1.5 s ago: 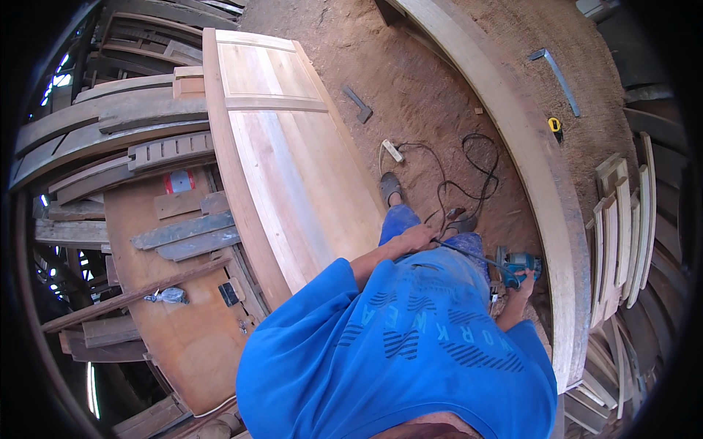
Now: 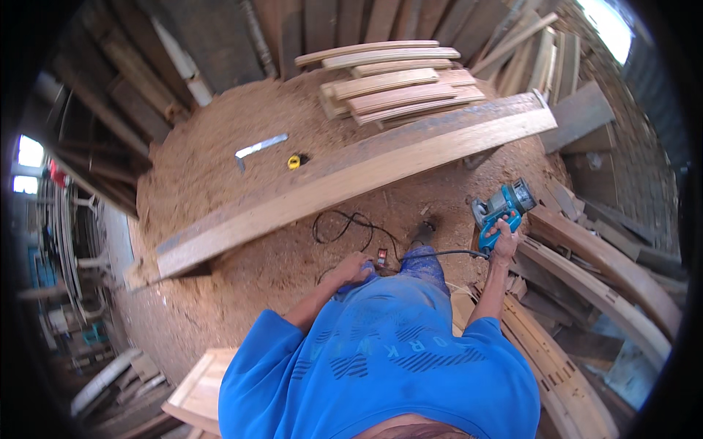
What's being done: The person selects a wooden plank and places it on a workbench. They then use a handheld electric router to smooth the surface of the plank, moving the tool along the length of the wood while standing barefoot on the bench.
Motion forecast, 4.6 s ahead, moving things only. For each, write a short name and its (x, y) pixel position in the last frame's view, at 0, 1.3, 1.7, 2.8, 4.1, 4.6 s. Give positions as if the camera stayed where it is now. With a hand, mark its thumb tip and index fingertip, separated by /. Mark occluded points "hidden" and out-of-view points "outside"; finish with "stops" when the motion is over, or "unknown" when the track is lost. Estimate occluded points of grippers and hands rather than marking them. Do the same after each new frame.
teal and grey electric router: (502, 209) (557, 132) (553, 137) (555, 133) (562, 129) (528, 147)
right hand: (500, 218)/(506, 212) (538, 142)/(544, 142) (531, 143)/(536, 144) (530, 136)/(536, 138) (540, 135)/(545, 137) (497, 147)/(504, 151)

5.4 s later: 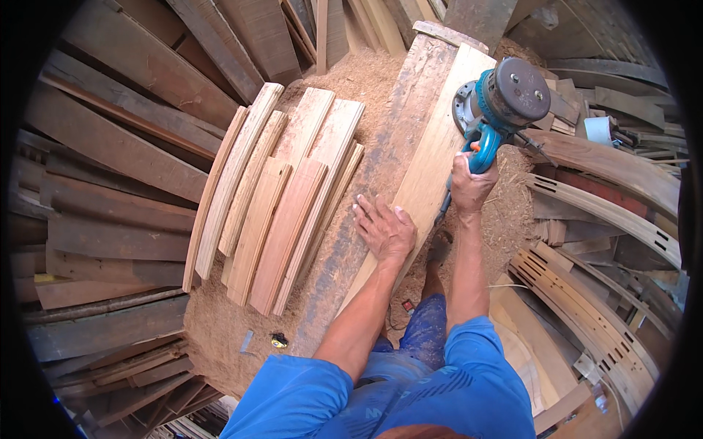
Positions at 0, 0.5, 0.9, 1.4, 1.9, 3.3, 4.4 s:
teal and grey electric router: (501, 103) (516, 44) (500, 106) (461, 189) (486, 147) (444, 232) (482, 153)
left hand: (396, 210)/(374, 196) (397, 213)/(373, 198) (393, 208)/(372, 196) (380, 244)/(368, 233) (383, 244)/(372, 232) (374, 254)/(367, 239) (374, 262)/(364, 245)
right hand: (460, 153)/(471, 145) (489, 76)/(498, 69) (468, 161)/(476, 149) (412, 245)/(426, 236) (440, 198)/(451, 189) (394, 280)/(408, 270) (436, 201)/(449, 191)

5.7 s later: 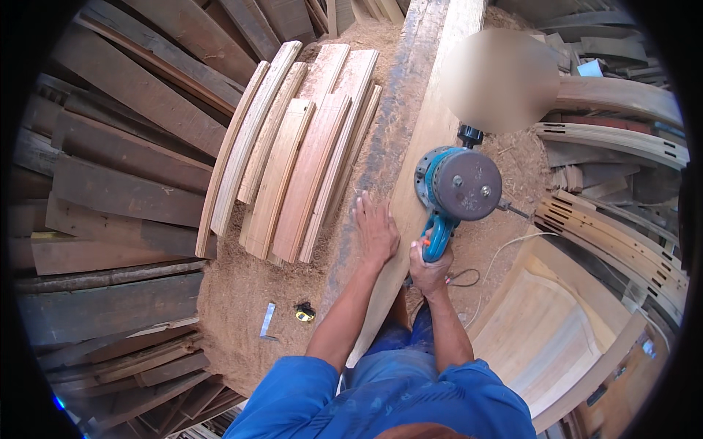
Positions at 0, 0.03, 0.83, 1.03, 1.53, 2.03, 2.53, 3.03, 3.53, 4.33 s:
teal and grey electric router: (456, 188) (456, 183) (482, 60) (489, 16) (482, 47) (471, 128) (442, 222) (450, 199) (464, 143) (480, 111)
left hand: (391, 211)/(384, 195) (391, 217)/(383, 201) (394, 221)/(384, 202) (391, 221)/(382, 203) (390, 211)/(377, 193) (383, 318)/(364, 286) (375, 283)/(357, 263) (378, 275)/(366, 261) stops
right hand: (414, 243)/(425, 232) (415, 241)/(426, 230) (460, 104)/(467, 92) (472, 54)/(474, 49) (460, 89)/(464, 78) (443, 181)/(452, 166) (407, 279)/(419, 270) (407, 253)/(420, 243) (431, 195)/(441, 186) (453, 161)/(463, 152)

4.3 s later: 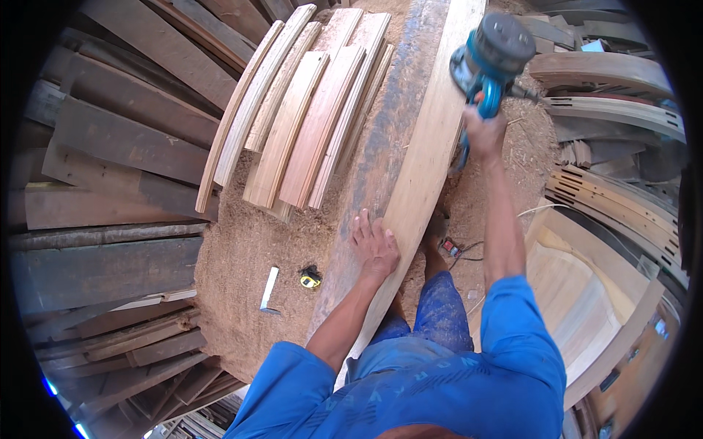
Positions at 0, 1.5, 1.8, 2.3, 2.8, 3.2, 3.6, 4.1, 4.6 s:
teal and grey electric router: (491, 58) (484, 86) (487, 41) (464, 154) (421, 264) (438, 231) (454, 188) (470, 129) (403, 314)
left hand: (390, 233)/(378, 218) (391, 228)/(380, 213) (389, 229)/(377, 214) (389, 220)/(379, 206) (369, 277)/(360, 265) (370, 280)/(360, 267) (369, 282)/(360, 269) (368, 280)/(358, 266) (371, 277)/(351, 259)
right hand: (468, 106)/(477, 98) (449, 138)/(458, 128) (466, 70)/(470, 61) (429, 212)/(438, 200) (382, 308)/(391, 302) (394, 279)/(405, 272) (413, 237)/(423, 230) (434, 176)/(444, 161) (368, 344)/(373, 343)

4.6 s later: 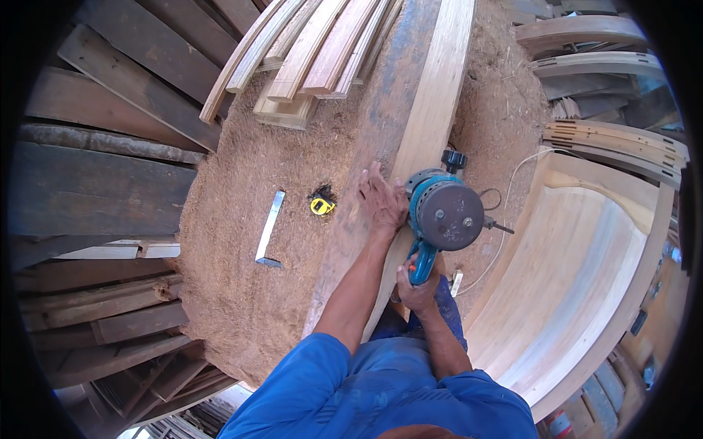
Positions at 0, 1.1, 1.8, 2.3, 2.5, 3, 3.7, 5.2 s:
teal and grey electric router: (443, 215) (480, 60) (480, 52) (429, 235) (420, 251) (444, 188) (467, 72) (413, 266)
left hand: (400, 181)/(375, 163) (407, 188)/(387, 171) (403, 184)/(384, 170) (365, 258)/(356, 251) (366, 263)/(356, 259) (369, 268)/(359, 261) (385, 297)/(358, 271) (362, 277)/(355, 269)
right hand: (402, 266)/(410, 261) (452, 105)/(460, 97) (456, 85)/(464, 76) (395, 287)/(403, 281) (382, 300)/(392, 293) (400, 244)/(412, 235) (439, 96)/(448, 88) (369, 311)/(381, 307)

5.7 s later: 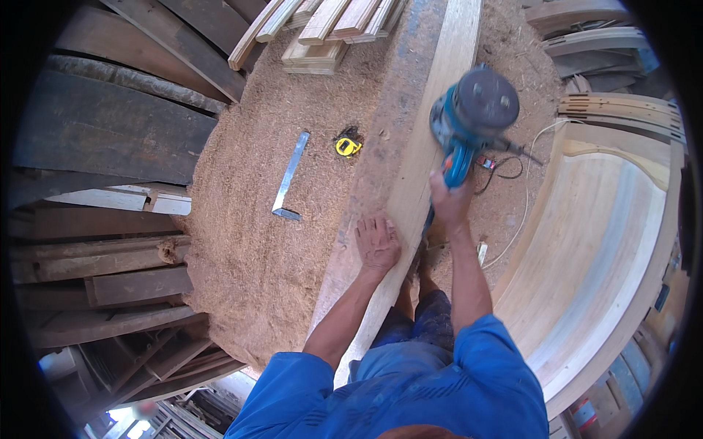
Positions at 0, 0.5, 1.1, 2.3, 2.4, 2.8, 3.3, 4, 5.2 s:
teal and grey electric router: (473, 113) (491, 28) (446, 217) (462, 159) (469, 130) (480, 86) (427, 254) (405, 301) (460, 165)
left hand: (389, 225)/(383, 216) (388, 228)/(380, 215) (385, 224)/(379, 215) (371, 278)/(366, 271) (370, 280)/(365, 272) (367, 276)/(362, 270) (367, 266)/(363, 261) (357, 306)/(353, 302) (358, 313)/(353, 308)
right hand: (434, 172)/(446, 166) (466, 59)/(471, 51) (408, 275)/(418, 269) (422, 214)/(433, 205) (429, 185)/(438, 176) (449, 118)/(456, 104) (393, 303)/(400, 296) (365, 336)/(376, 333) (424, 204)/(432, 199)

